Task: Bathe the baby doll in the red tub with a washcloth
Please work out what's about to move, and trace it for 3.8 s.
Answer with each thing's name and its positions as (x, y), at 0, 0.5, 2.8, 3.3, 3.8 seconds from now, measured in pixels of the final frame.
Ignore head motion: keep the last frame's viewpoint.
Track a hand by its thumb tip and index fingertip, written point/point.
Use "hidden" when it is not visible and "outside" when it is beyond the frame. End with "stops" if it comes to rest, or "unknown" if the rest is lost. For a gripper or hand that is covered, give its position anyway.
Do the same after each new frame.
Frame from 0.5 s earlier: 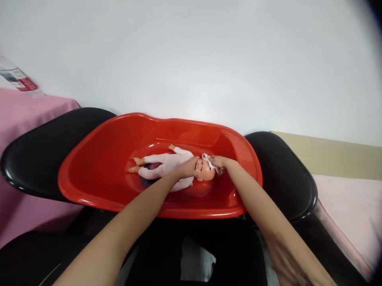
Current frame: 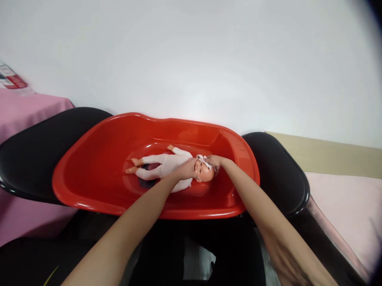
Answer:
right hand: (199, 157)/(203, 164) (200, 160)/(199, 162) stops

